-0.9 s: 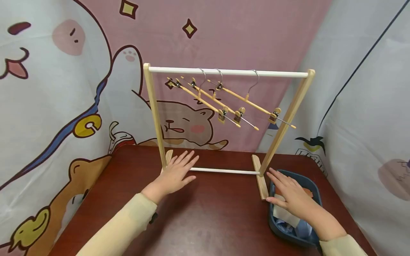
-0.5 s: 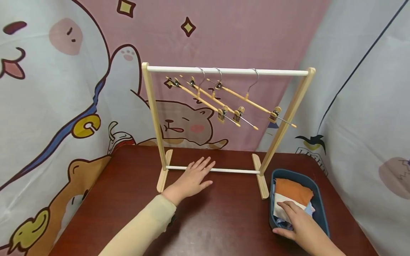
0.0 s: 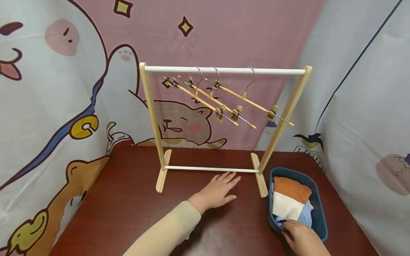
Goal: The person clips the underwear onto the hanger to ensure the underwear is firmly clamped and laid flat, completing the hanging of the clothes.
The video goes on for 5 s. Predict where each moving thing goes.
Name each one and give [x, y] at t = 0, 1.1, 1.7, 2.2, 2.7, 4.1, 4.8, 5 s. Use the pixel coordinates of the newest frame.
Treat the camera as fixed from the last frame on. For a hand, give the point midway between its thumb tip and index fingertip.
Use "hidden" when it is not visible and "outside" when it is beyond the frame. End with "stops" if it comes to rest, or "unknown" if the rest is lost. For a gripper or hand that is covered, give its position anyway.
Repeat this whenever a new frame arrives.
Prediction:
orange underwear with white waistband: [291, 196] [291, 196] [291, 196] [292, 196] [292, 197] [280, 189] [262, 179] [259, 179]
left hand: [243, 187] [287, 198] [289, 204] [290, 210] [286, 210] [268, 170] [248, 158] [240, 156]

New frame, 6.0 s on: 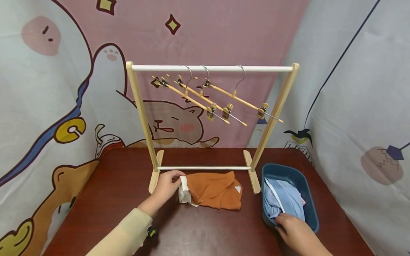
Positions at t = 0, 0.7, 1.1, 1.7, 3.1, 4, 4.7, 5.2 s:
orange underwear with white waistband: [211, 190] [209, 190] [210, 190] [207, 189] [200, 198] [199, 197] [204, 207] [205, 208]
left hand: [188, 178] [182, 181] [193, 189] [191, 194] [180, 184] [187, 209] [188, 190] [194, 197]
right hand: [281, 230] [282, 229] [253, 208] [221, 207] [215, 205] [222, 196] [221, 205] [223, 208]

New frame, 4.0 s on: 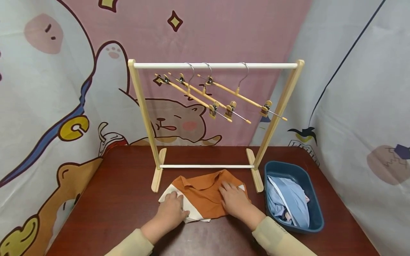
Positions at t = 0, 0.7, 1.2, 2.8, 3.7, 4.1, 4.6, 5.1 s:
orange underwear with white waistband: [202, 196] [206, 205] [208, 207] [207, 212] [206, 213] stops
left hand: [189, 207] [190, 189] [196, 195] [189, 189] [182, 198] [187, 185] [190, 188] [184, 178]
right hand: [224, 195] [223, 204] [226, 206] [223, 191] [234, 196] [242, 197] [223, 193] [230, 194]

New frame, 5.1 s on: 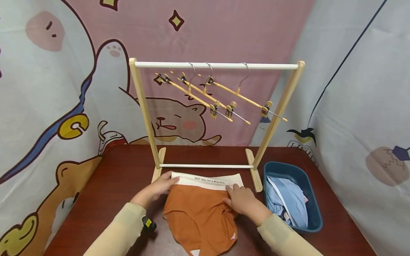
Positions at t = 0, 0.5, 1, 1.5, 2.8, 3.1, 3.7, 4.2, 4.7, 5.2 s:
left hand: [183, 178] [179, 179] [177, 182] [194, 189] [187, 200] [195, 208] [198, 213] [211, 230] [212, 231] [200, 203]
right hand: [230, 194] [230, 197] [237, 189] [227, 189] [252, 212] [243, 213] [254, 219] [237, 251] [239, 251] [229, 204]

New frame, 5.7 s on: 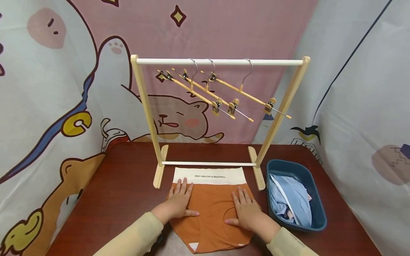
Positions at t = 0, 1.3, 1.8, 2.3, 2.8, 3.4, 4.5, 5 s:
wooden clip hanger: [192, 91] [192, 91] [192, 91] [192, 91] [188, 91] [184, 85] [197, 125] [205, 148]
left hand: [200, 199] [156, 141] [158, 128] stops
right hand: [233, 206] [225, 154] [208, 105] [206, 98] [203, 102] [202, 97] [211, 132] [218, 151]

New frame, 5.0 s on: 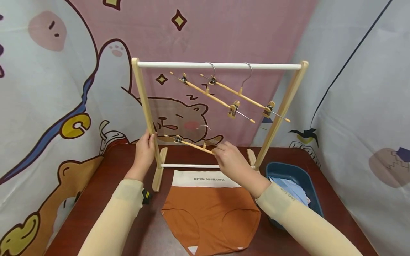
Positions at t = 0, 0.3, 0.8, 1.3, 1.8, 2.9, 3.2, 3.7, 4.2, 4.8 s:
wooden clip hanger: [204, 150] [207, 154] [207, 162] [204, 166] [205, 169] stops
right hand: [218, 154] [220, 157] [222, 162] [218, 165] [218, 168] [219, 170] [220, 171] [221, 168] [221, 170] [231, 161]

